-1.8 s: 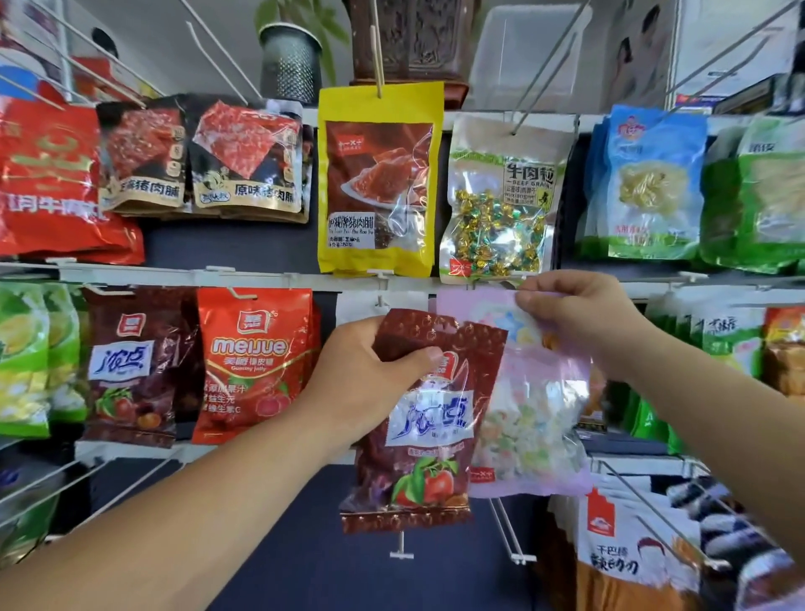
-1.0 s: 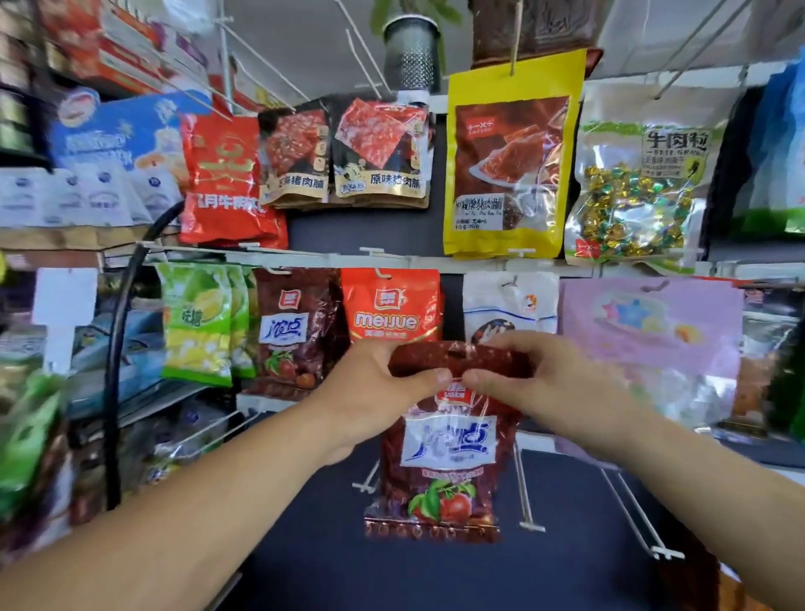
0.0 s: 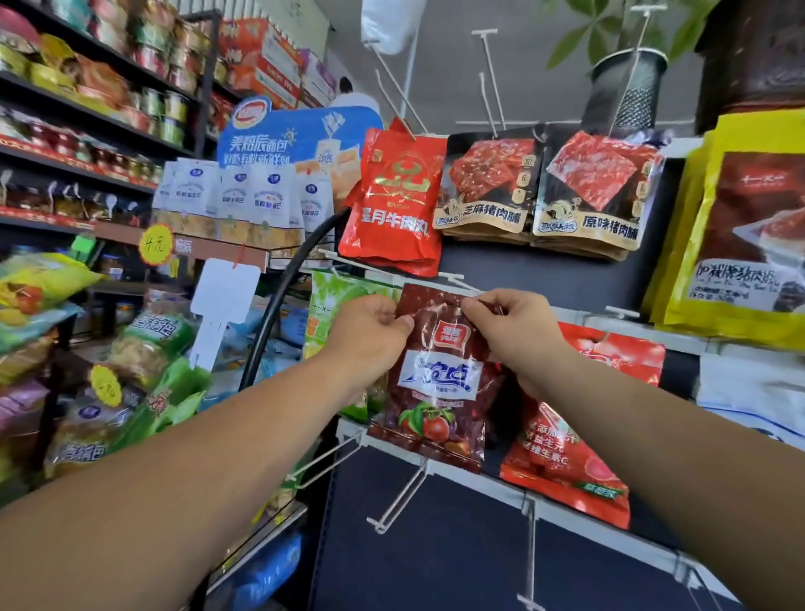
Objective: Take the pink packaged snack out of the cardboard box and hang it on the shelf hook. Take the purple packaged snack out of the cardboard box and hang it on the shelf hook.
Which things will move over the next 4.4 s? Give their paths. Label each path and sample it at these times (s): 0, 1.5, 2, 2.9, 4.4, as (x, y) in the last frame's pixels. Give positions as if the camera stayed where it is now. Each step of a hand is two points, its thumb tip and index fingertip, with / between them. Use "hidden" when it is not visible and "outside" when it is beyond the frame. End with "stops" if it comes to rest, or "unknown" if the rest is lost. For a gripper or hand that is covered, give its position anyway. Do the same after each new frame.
dark brown candy bag: (438, 375) (433, 352) stops
left hand: (409, 316)/(413, 317) outside outside outside outside
right hand: (463, 300)/(462, 315) outside outside outside outside

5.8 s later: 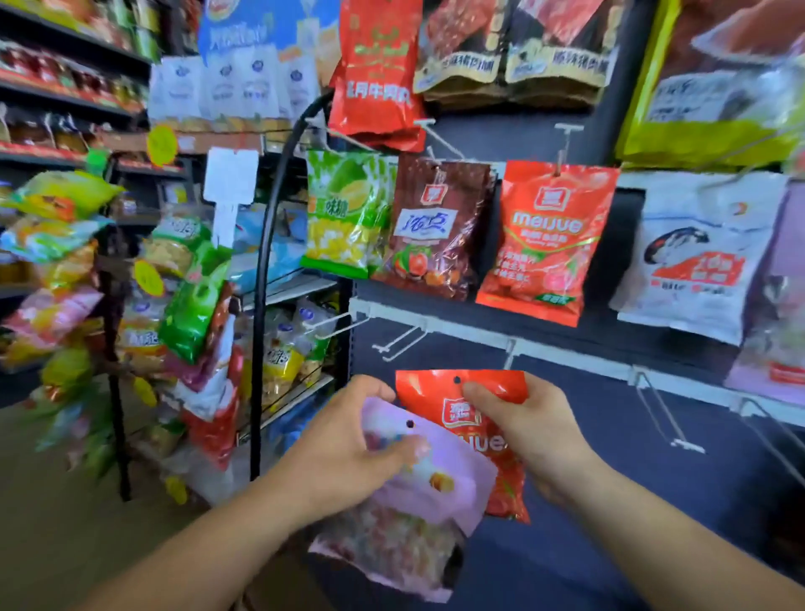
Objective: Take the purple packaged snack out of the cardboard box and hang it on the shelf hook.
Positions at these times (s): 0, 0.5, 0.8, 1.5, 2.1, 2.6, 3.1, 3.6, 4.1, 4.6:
red Meijue gummy bag: (475, 438) (584, 376) (570, 346) (563, 243) (552, 238) (534, 236) stops
lilac star candy bag: (409, 498) (504, 406) (481, 385) (502, 286) (500, 275) (611, 299) outside outside outside outside
left hand: (425, 435)/(400, 400) (534, 306)/(514, 312) (509, 296)/(489, 301) (532, 201)/(518, 204) (515, 190)/(505, 198) (611, 199)/(614, 203) (770, 208)/(793, 204) outside outside outside/(780, 237)
right hand: (463, 390)/(475, 395) (577, 295)/(573, 295) (607, 250)/(606, 253) (587, 150)/(593, 154) (589, 146)/(598, 139) (640, 212)/(647, 230) outside outside outside outside

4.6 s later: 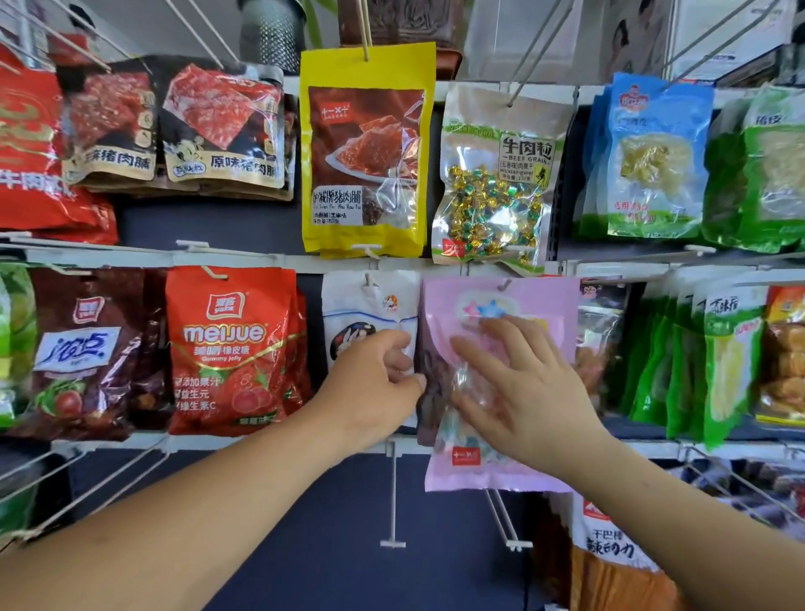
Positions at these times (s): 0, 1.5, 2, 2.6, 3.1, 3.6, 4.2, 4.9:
left hand: (423, 372)/(410, 332) outside outside outside outside outside outside outside
right hand: (463, 387)/(468, 347) outside outside outside outside outside outside outside

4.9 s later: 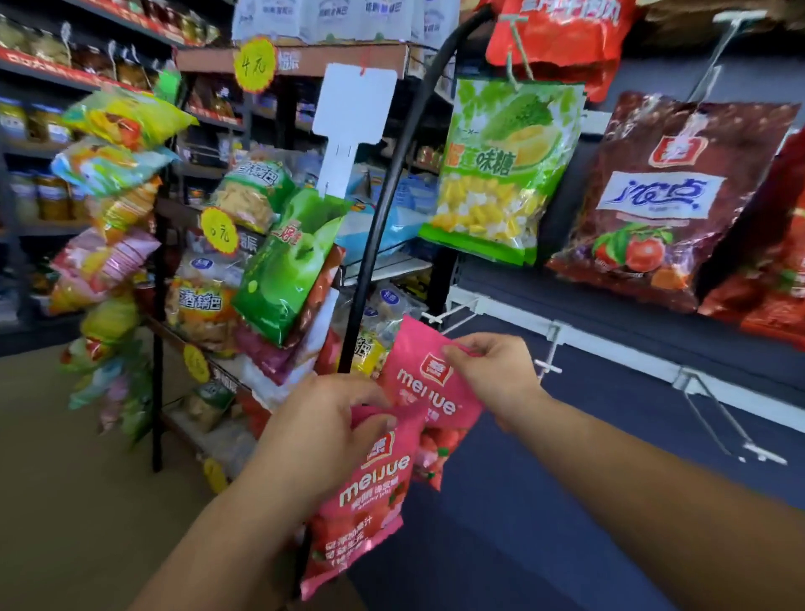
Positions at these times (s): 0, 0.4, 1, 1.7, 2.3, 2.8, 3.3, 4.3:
pink Meijue gummy bag: (430, 401) (417, 369) (415, 369) (436, 363) (436, 363) (436, 363) hidden hidden
pink Meijue gummy bag: hidden hidden hidden (326, 502) (445, 472) (423, 391) (442, 377) hidden
pink Meijue gummy bag: (362, 498) (371, 476) (396, 477) (394, 488) (372, 504) (342, 455) (379, 462) (434, 385)
left hand: (395, 413)/(390, 407) (388, 395)/(386, 386) (405, 401)/(402, 392) (399, 400)/(400, 405) (377, 411)/(379, 412) (367, 396)/(363, 387) (390, 395)/(383, 400) (380, 396)/(380, 360)
right hand: (443, 348)/(442, 356) (431, 336)/(432, 336) (433, 332)/(435, 333) (435, 397)/(438, 380) (432, 412)/(442, 412) (444, 336)/(447, 342) (461, 326)/(464, 333) (437, 332)/(450, 338)

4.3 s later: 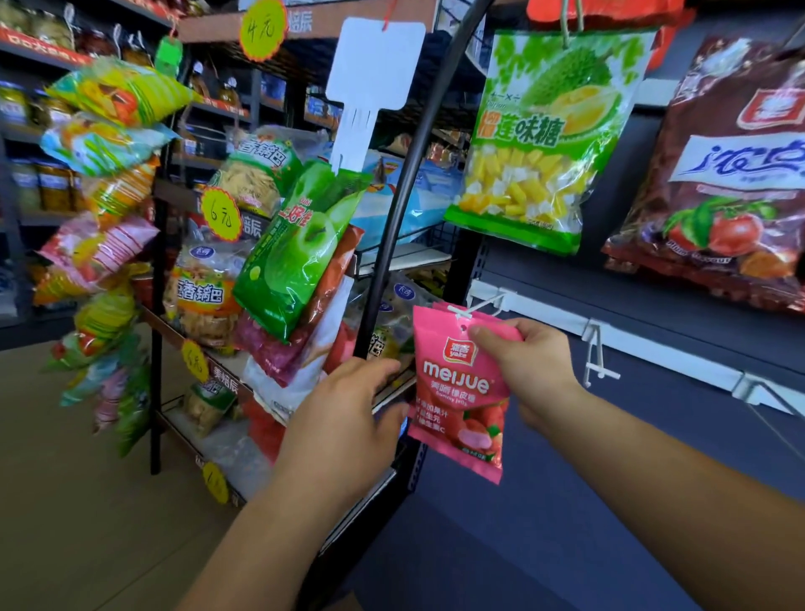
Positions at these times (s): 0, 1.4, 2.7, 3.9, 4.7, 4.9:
pink Meijue gummy bag: (459, 391) (466, 370) stops
left hand: (404, 404)/(403, 361) outside outside outside outside outside
right hand: (466, 330)/(482, 337) outside outside outside outside (747, 604)/outside

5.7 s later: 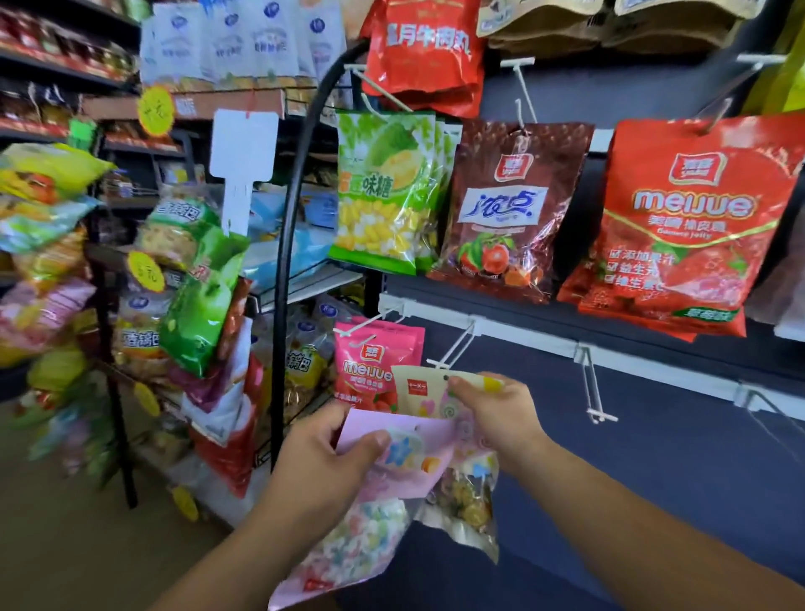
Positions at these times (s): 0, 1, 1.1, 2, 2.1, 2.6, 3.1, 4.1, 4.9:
lilac star candy bag: (371, 504) (409, 472) (425, 472) outside outside outside outside outside outside
cream lollipop bag: (459, 454) (444, 374) (463, 380) (463, 380) (463, 380) (463, 380) hidden hidden hidden
left hand: (379, 437)/(382, 433) (406, 405)/(412, 385) (424, 401)/(431, 378) outside outside outside outside outside outside
right hand: (450, 381)/(460, 401) (474, 355)/(460, 354) (491, 346)/(483, 375) outside outside outside outside outside outside

